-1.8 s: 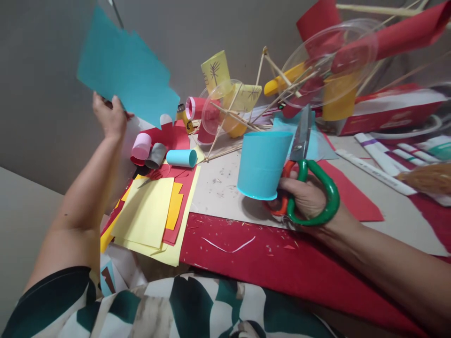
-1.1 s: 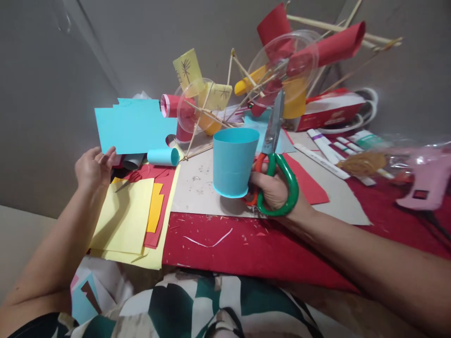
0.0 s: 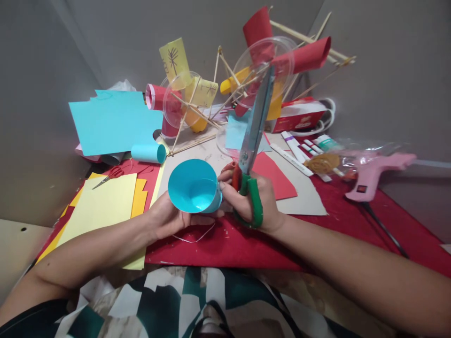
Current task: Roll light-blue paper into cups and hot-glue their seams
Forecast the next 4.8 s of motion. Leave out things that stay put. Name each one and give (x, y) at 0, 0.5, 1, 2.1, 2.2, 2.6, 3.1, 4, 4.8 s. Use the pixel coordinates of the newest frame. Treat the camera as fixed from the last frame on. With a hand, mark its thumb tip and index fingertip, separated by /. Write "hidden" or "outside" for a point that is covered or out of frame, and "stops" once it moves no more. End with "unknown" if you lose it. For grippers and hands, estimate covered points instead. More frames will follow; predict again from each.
light-blue paper cup: (195, 188) (181, 198) (172, 185) (187, 181) (191, 178) (193, 179) (193, 184) (193, 184) (196, 176)
large scissors with green and orange handles: (245, 167) (249, 161) (221, 164) (211, 140) (199, 141) (206, 139) (212, 122) (237, 114) (295, 146)
left hand: (199, 186)/(219, 188) (179, 170)/(201, 184) (180, 168)/(194, 179) (201, 160)/(201, 172) (206, 162)/(204, 173) (174, 143)/(176, 161) (175, 120)/(185, 132) (231, 62)/(263, 112) (195, 187)/(201, 174)
right hand: (221, 184)/(220, 183) (219, 176)/(226, 179) (203, 179)/(220, 185) (187, 171)/(209, 169) (194, 169)/(207, 168) (213, 164)/(216, 165) (207, 151)/(215, 150) (270, 201)/(230, 179) (256, 177)/(262, 185)

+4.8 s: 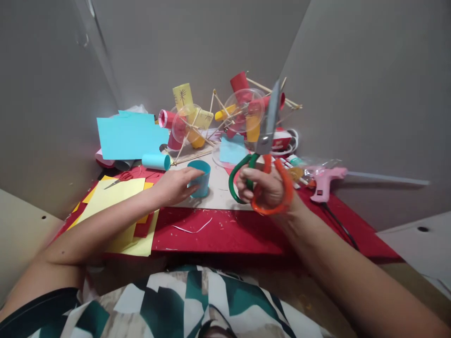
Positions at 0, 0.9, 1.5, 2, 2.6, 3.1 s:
light-blue paper cup: (199, 178) (202, 179) (206, 212) (205, 211) (191, 183) (193, 189)
large scissors with green and orange handles: (264, 150) (239, 149) (227, 170) (226, 172) (231, 166) (215, 190)
left hand: (198, 186)/(203, 177) (162, 178)/(155, 149) (196, 181)/(204, 184) (196, 181)/(204, 183) (180, 165)/(183, 165) (184, 170)/(188, 168)
right hand: (241, 168)/(247, 178) (214, 163)/(227, 162) (203, 185)/(214, 182) (202, 188)/(213, 184) (207, 178)/(214, 176) (212, 194)/(211, 191)

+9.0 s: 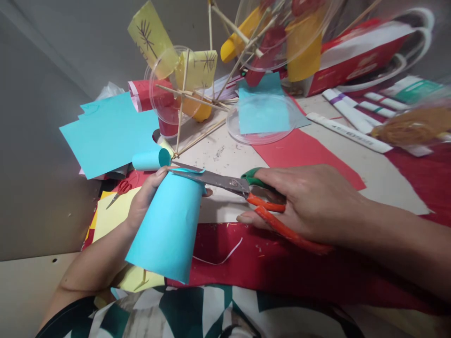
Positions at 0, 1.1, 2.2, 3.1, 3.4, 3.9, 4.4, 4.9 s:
light-blue paper cup: (169, 225) (162, 221) (159, 216) (167, 225) (169, 222) (165, 222) (176, 205) (185, 191)
large scissors with green and orange handles: (245, 190) (249, 191) (246, 189) (249, 188) (248, 190) (247, 191) (257, 157) (195, 178)
left hand: (172, 167)/(198, 173) (163, 167)/(183, 171) (167, 170)/(178, 173) (173, 183)/(181, 174) (178, 181)/(185, 176) (177, 180)/(188, 181) unknown
right hand: (236, 215)/(267, 200) (242, 216)/(273, 203) (241, 214)/(271, 200) (245, 214)/(266, 195) (242, 216)/(272, 199) (240, 215)/(268, 205) (229, 190)/(265, 188) (196, 208)/(219, 195)

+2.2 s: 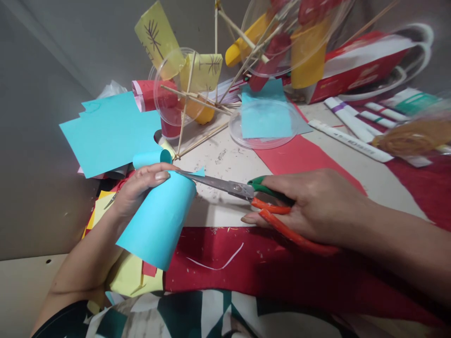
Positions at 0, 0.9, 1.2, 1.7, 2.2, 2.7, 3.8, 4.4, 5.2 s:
light-blue paper cup: (161, 219) (170, 229) (171, 225) (167, 225) (178, 208) (187, 194) (201, 228) (189, 115) (208, 135)
large scissors with green and orange handles: (249, 193) (252, 192) (251, 194) (250, 195) (263, 162) (201, 181) (192, 207) (256, 98) (294, 104)
left hand: (171, 172)/(181, 175) (177, 185)/(184, 176) (182, 183)/(188, 178) (180, 183)/(190, 184) unknown
right hand: (244, 219)/(273, 205) (247, 219)/(268, 199) (245, 221)/(275, 204) (243, 220)/(270, 210) (234, 195)/(269, 193) (201, 212)/(224, 199) (196, 256)/(249, 232) (214, 136)/(240, 134) (240, 138)/(262, 133)

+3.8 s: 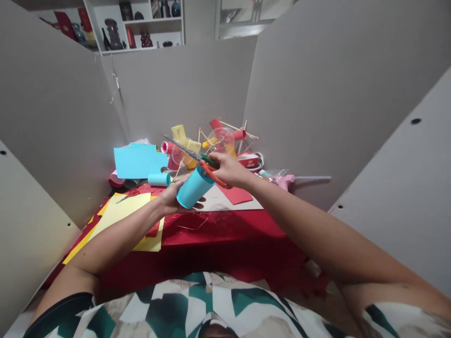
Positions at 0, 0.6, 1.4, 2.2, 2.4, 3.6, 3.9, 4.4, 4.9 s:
light-blue paper cup: (195, 186) (192, 156) (197, 170) (197, 174) (196, 174) (198, 175) (199, 176) (199, 180) (196, 181)
large scissors with green and orange handles: (199, 159) (215, 153) (224, 157) (223, 156) (224, 156) (217, 167) (215, 166) (213, 167) (217, 159)
left hand: (188, 176)/(203, 189) (187, 158)/(198, 157) (188, 166)/(198, 168) (192, 171)/(201, 175) (193, 171)/(202, 175) (196, 173)/(202, 174) (198, 174)/(203, 176) (202, 177)/(211, 182) (198, 174)/(206, 179)
right hand: (198, 174)/(210, 169) (202, 160)/(211, 165) (210, 163)/(218, 166) (211, 163)/(217, 163) (211, 162)/(217, 163) (206, 176)/(214, 177) (205, 176)/(213, 177) (204, 178)/(212, 177) (206, 169)/(215, 170)

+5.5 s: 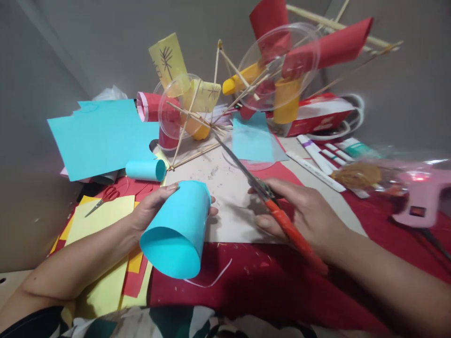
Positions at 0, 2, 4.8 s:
light-blue paper cup: (178, 228) (191, 190) (225, 170)
large scissors with green and orange handles: (266, 195) (250, 184) (316, 153)
right hand: (243, 211)/(255, 202) (268, 184)/(239, 224) (265, 177)/(265, 177)

